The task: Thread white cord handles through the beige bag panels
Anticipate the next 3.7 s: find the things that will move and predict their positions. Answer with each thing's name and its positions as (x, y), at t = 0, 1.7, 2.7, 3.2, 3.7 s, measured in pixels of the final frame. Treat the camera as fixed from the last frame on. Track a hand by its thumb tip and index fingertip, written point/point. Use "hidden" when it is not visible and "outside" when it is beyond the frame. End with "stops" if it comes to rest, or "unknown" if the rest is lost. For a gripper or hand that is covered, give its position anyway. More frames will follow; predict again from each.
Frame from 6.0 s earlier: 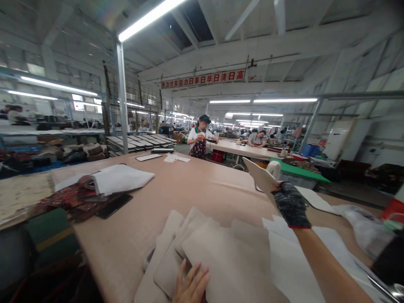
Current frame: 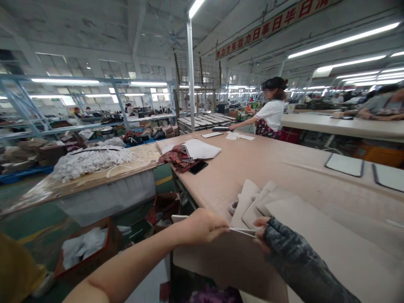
beige bag panel with white edging: (328, 240) (328, 240) (344, 243) (341, 249) outside

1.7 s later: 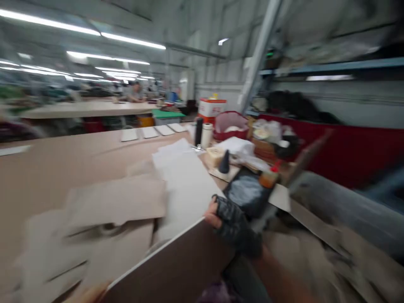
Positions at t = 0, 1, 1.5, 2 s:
beige bag panel with white edging: (117, 200) (126, 204) (121, 213) (145, 229)
right hand: (208, 216)/(211, 226) (171, 206)/(173, 204) (149, 191)/(150, 188) (179, 217)/(175, 218)

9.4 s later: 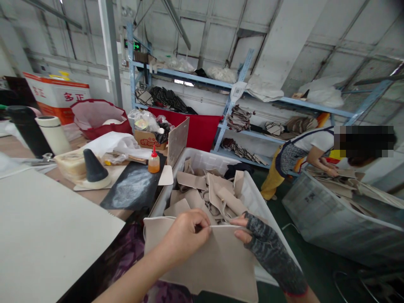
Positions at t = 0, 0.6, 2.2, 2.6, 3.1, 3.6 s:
beige bag panel with white edging: (205, 260) (203, 264) (194, 268) (193, 272) stops
left hand: (206, 230)/(206, 239) (208, 231)/(210, 242) (196, 235)/(197, 242) (197, 238)/(198, 241) (190, 232)/(187, 239) (195, 234)/(192, 241)

